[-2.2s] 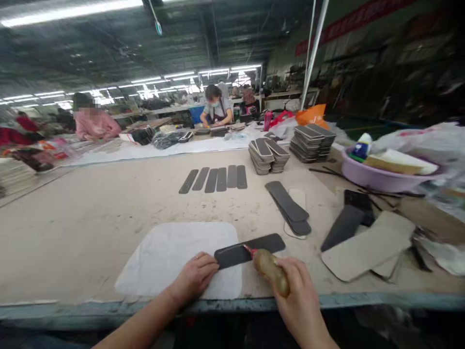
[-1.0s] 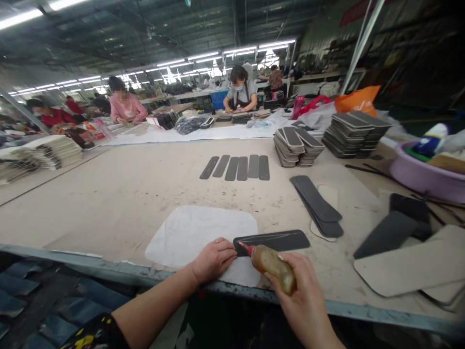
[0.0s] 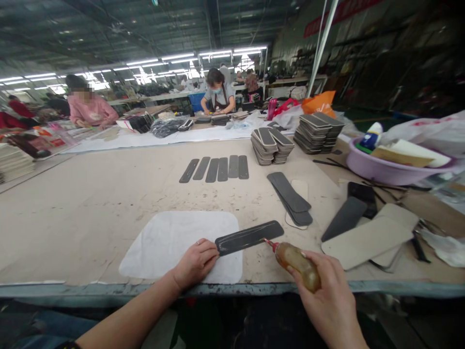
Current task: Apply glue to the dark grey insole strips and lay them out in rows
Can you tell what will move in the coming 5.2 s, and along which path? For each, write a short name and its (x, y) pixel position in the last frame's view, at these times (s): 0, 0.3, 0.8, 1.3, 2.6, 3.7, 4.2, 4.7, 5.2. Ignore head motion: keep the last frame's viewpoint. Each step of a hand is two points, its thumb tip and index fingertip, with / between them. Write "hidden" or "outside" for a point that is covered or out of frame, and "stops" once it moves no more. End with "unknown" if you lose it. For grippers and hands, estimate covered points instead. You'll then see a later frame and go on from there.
glue squeeze bottle with red nozzle: (296, 264) (286, 263) (298, 257) (307, 245) hidden hidden hidden (332, 251) (392, 262)
dark grey insole strip: (249, 238) (249, 237) (248, 237) (247, 238) (244, 238) (173, 177) (175, 175) stops
left hand: (217, 256)/(221, 257) (217, 255)/(222, 256) (217, 255)/(221, 256) (218, 254)/(222, 256) (204, 249)/(208, 252) (170, 188)/(167, 187) unknown
right hand: (294, 267)/(304, 254) (285, 270)/(293, 255) (299, 261)/(307, 250) (307, 248)/(317, 238) unknown

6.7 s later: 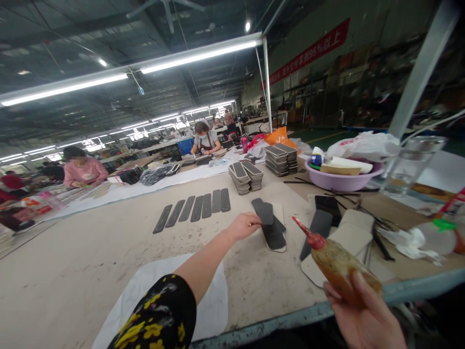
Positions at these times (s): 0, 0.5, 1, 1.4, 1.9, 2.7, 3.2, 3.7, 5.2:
glue squeeze bottle with red nozzle: (341, 269) (287, 283) (228, 302) (220, 302) (241, 289) (254, 279) (246, 285) (220, 302) (233, 309)
dark grey insole strip: (264, 213) (228, 274) (222, 273) stops
left hand: (260, 226)/(263, 227) (181, 301)/(194, 296) (193, 315)/(201, 307) stops
right hand: (352, 272)/(351, 264) (291, 288)/(301, 269) (231, 307)/(235, 289) (229, 309)/(221, 294) (247, 295)/(244, 280) (255, 284)/(258, 270) (249, 290)/(249, 274) (221, 308)/(223, 292) (244, 317)/(233, 300)

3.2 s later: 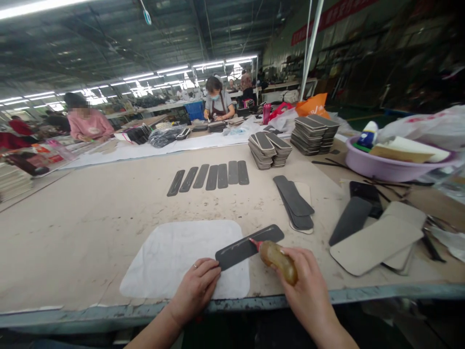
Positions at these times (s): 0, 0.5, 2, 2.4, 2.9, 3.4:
glue squeeze bottle with red nozzle: (277, 261) (251, 274) (265, 282) (298, 260) (281, 271) (308, 247)
right hand: (280, 266)/(282, 252) (253, 280)/(255, 265) (276, 290)/(267, 275) (304, 268)/(304, 254) (288, 275)/(287, 262) (308, 249)/(313, 239)

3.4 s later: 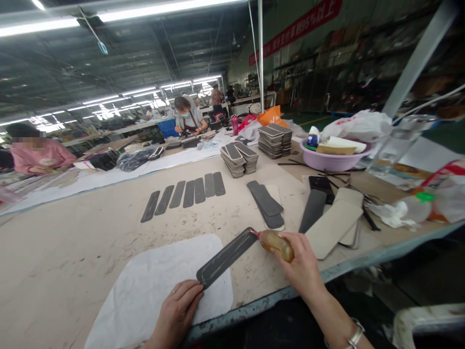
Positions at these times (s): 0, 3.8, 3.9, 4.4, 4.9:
glue squeeze bottle with red nozzle: (276, 244) hidden (299, 246) (346, 242) (344, 243)
dark grey insole strip: (227, 257) (132, 213) stops
left hand: (198, 296)/(204, 288) (136, 225)/(136, 222) (152, 215)/(153, 214) (272, 216)/(270, 215) (263, 210)/(265, 213)

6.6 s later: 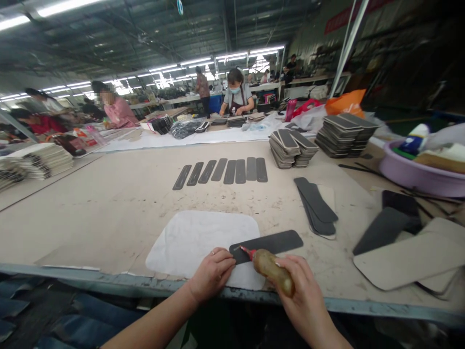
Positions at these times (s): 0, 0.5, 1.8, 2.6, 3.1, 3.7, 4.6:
glue squeeze bottle with red nozzle: (272, 269) (317, 264) (270, 278) (320, 279) (299, 284) (317, 272) (338, 277)
right hand: (279, 278)/(276, 264) (318, 269)/(325, 258) (272, 283)/(274, 269) (320, 286)/(327, 271) (301, 290)/(302, 274) (319, 280)/(322, 266) (338, 281)/(344, 267)

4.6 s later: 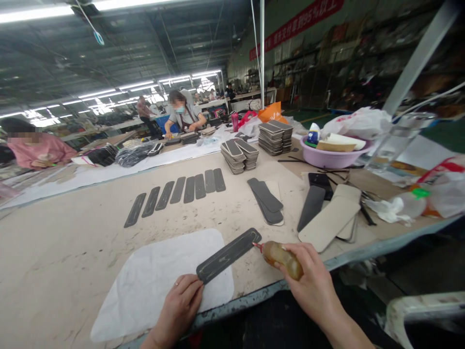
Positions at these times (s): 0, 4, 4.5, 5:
glue squeeze bottle with red nozzle: (281, 259) hidden (282, 248) (300, 244)
dark grey insole strip: (229, 255) (113, 220) (118, 215) (119, 215)
left hand: (200, 289)/(205, 284) (112, 237)/(118, 236) (115, 232)/(120, 232) (164, 202)/(166, 200)

